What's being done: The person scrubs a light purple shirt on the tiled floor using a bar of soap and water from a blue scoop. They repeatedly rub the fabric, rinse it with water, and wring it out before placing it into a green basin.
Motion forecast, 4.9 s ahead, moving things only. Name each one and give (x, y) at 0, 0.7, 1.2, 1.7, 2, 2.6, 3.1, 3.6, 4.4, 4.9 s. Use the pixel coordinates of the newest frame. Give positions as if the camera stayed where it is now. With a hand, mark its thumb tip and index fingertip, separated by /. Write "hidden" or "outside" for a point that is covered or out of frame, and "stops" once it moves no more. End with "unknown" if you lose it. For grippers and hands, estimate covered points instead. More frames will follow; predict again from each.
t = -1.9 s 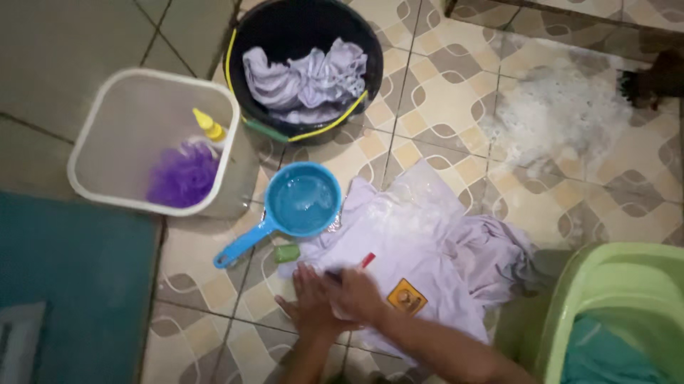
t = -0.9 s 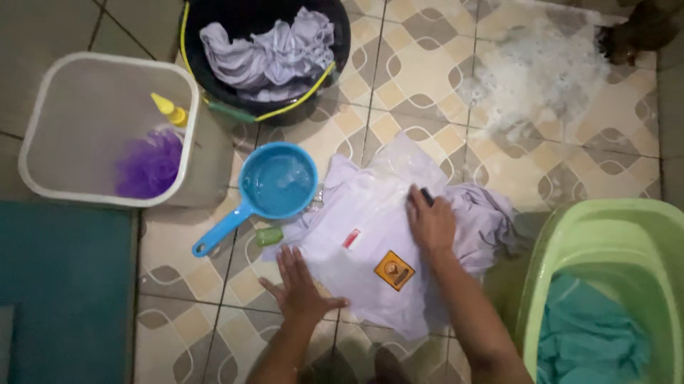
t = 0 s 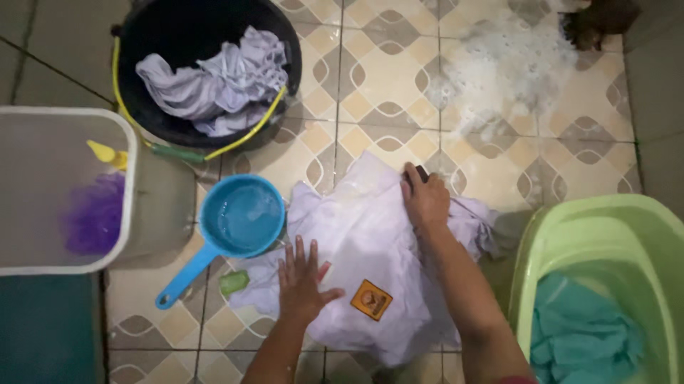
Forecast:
light purple shirt with orange badge: (372, 256) (373, 260) (370, 260) (387, 252) (385, 244) (368, 250) (363, 254) (385, 238) (378, 244) (365, 255)
black scrub brush: (420, 175) (409, 186) (386, 178) (327, 227) (336, 206) (386, 150) (368, 162) (324, 210) (319, 217) (378, 156)
left hand: (346, 294)/(312, 242) (349, 299)/(310, 238) (351, 301)/(310, 241) (352, 299)/(312, 238) (351, 304)/(331, 257) (349, 299)/(310, 238) (350, 297)/(310, 238) (348, 294)/(311, 232) (348, 299)/(314, 241) (348, 301)/(311, 241)
right hand: (399, 187)/(400, 181) (385, 202)/(388, 194) (370, 187)/(373, 181) (338, 209)/(337, 198) (354, 192)/(352, 180) (367, 168)/(370, 161) (348, 178)/(350, 170) (330, 201)/(343, 196) (322, 215)/(320, 207) (361, 176)/(364, 176)

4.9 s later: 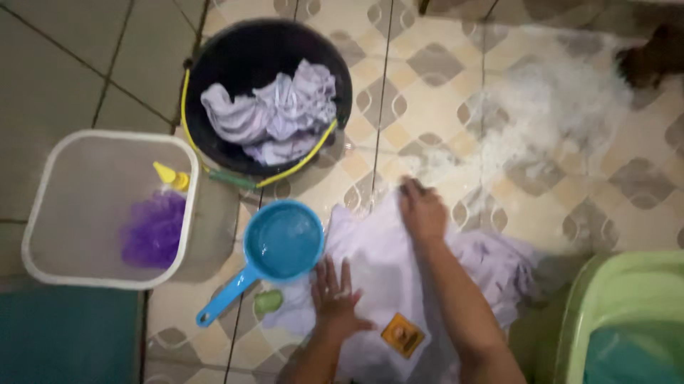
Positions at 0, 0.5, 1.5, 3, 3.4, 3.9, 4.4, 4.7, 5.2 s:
light purple shirt with orange badge: (395, 286) (399, 304) (393, 291) (402, 288) (410, 293) (415, 289) (412, 289) (423, 296) (407, 294)
black scrub brush: (416, 187) (419, 209) (429, 220) (360, 249) (339, 299) (380, 286) (451, 244) (367, 284) (410, 229)
left hand: (375, 331)/(342, 265) (372, 315)/(351, 279) (351, 345)/(309, 287) (342, 356)/(308, 298) (341, 325)/(331, 299) (371, 356)/(321, 291) (370, 360)/(324, 286) (374, 333)/(337, 264) (370, 345)/(335, 270)
right hand: (397, 205)/(400, 205) (408, 212)/(416, 196) (401, 237)/(404, 226) (354, 256)/(354, 248) (348, 292)/(335, 279) (381, 284)/(388, 278) (429, 255)/(433, 251) (381, 274)/(384, 262) (403, 235)/(404, 231)

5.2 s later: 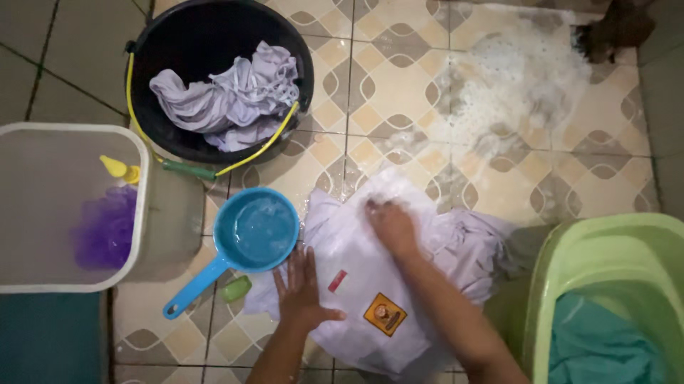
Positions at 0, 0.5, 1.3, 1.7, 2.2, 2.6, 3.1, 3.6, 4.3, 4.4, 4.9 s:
light purple shirt with orange badge: (376, 269) (378, 270) (378, 277) (376, 277) (376, 277) (385, 276) (384, 264) (384, 259) stops
black scrub brush: (379, 206) (418, 172) (427, 167) (404, 216) (394, 215) (376, 228) (321, 239) (321, 239) (321, 239) (321, 239) (330, 232)
green soap bar: (236, 288) (236, 288) (236, 288) (236, 288) (324, 280) hidden hidden hidden hidden (292, 335) (150, 317)
left hand: (344, 321)/(305, 250) (344, 322)/(307, 252) (344, 325)/(306, 253) (301, 288)/(294, 265) (313, 274)/(314, 258) (330, 277)/(317, 252) (347, 303)/(316, 251) (345, 301)/(319, 248) (320, 271)/(318, 256) (299, 269)/(312, 265) (234, 282)/(239, 282)
right hand: (373, 212)/(374, 208) (389, 186)/(392, 180) (402, 176)/(410, 168) (364, 233)/(364, 210) (322, 266)/(323, 254) (398, 235)/(392, 233) (395, 190)/(403, 188) (368, 195)/(366, 188) (344, 249)/(347, 244) (315, 263)/(322, 247) (329, 257)/(319, 231)

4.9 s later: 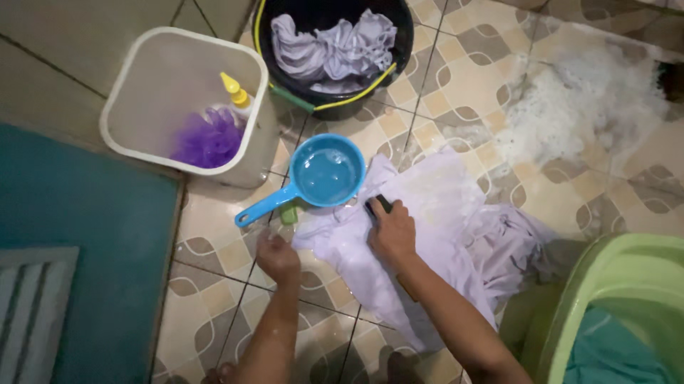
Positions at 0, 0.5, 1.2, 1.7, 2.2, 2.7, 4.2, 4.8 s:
light purple shirt with orange badge: (422, 243) (419, 248) (433, 243) (431, 247) (429, 250) (433, 258) (423, 247) (431, 238)
black scrub brush: (379, 207) (430, 209) (330, 221) (331, 227) (383, 247) (385, 244) (430, 175) (381, 202)
left hand: (280, 236)/(284, 237) (365, 312)/(367, 270) (361, 303)/(341, 266) (359, 308)/(341, 271) (381, 252)/(374, 229) (379, 296)/(367, 227) (371, 298)/(362, 224) (367, 292)/(360, 222)
right hand: (373, 230)/(369, 204) (420, 215)/(425, 199) (321, 248)/(318, 234) (324, 253)/(317, 237) (400, 231)/(405, 228) (398, 237)/(400, 231) (414, 190)/(415, 178) (392, 196)/(402, 190)

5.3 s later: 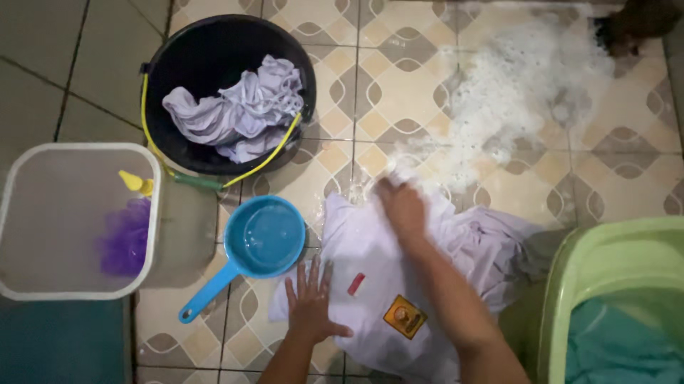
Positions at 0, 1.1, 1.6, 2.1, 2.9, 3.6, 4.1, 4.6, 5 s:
light purple shirt with orange badge: (393, 277) (408, 267) (406, 273) (401, 281) (402, 280) (403, 294) (412, 231) (397, 261) (397, 259)
black scrub brush: (388, 189) (371, 218) (336, 269) (380, 208) (385, 214) (412, 209) (521, 125) (465, 240) (394, 284)
left hand: (348, 336)/(325, 263) (349, 336)/(326, 261) (348, 336)/(328, 264) (354, 340)/(332, 266) (339, 274)/(328, 251) (347, 290)/(336, 263) (308, 266)/(314, 248) (385, 333)/(396, 308) (365, 352)/(338, 276)
right hand: (382, 189)/(383, 197) (375, 213)/(383, 216) (368, 236)/(371, 223) (373, 217)/(373, 207) (400, 219)/(381, 197) (420, 223)/(417, 205) (501, 132)/(521, 122) (463, 239)/(480, 223) (405, 265)/(408, 254)

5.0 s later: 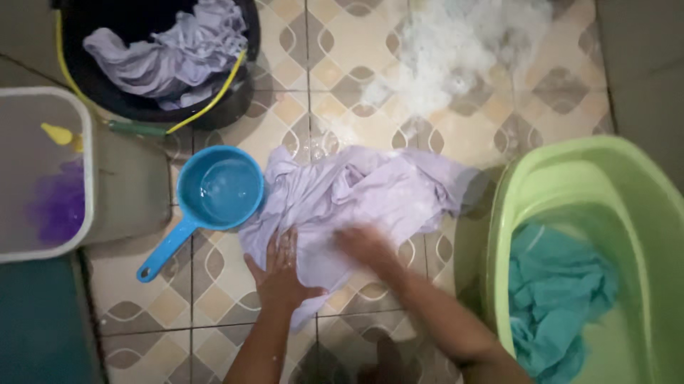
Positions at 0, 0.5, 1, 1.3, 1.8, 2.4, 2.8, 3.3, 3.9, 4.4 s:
light purple shirt with orange badge: (347, 211) (341, 217) (343, 221) (342, 222) (344, 226) (339, 231) (342, 227) (346, 215) (355, 214) (346, 210)
black scrub brush: (347, 237) (379, 180) (361, 177) (382, 211) (429, 205) (358, 213) (371, 194) (339, 223) (309, 272) (384, 235)
left hand: (322, 301)/(290, 232) (316, 309)/(288, 238) (314, 316)/(284, 243) (308, 314)/(280, 242) (310, 320)/(280, 248) (311, 321)/(284, 247) (310, 319)/(284, 246) (309, 312)/(286, 239) (309, 307)/(290, 232) (305, 302)/(283, 230)
right hand: (356, 217)/(360, 207) (353, 201)/(361, 197) (347, 195)/(347, 188) (367, 225)/(367, 214) (402, 216)/(409, 223) (354, 211)/(363, 216) (359, 203)/(366, 200) (338, 220)/(348, 221) (328, 260)/(323, 246) (368, 235)/(374, 232)

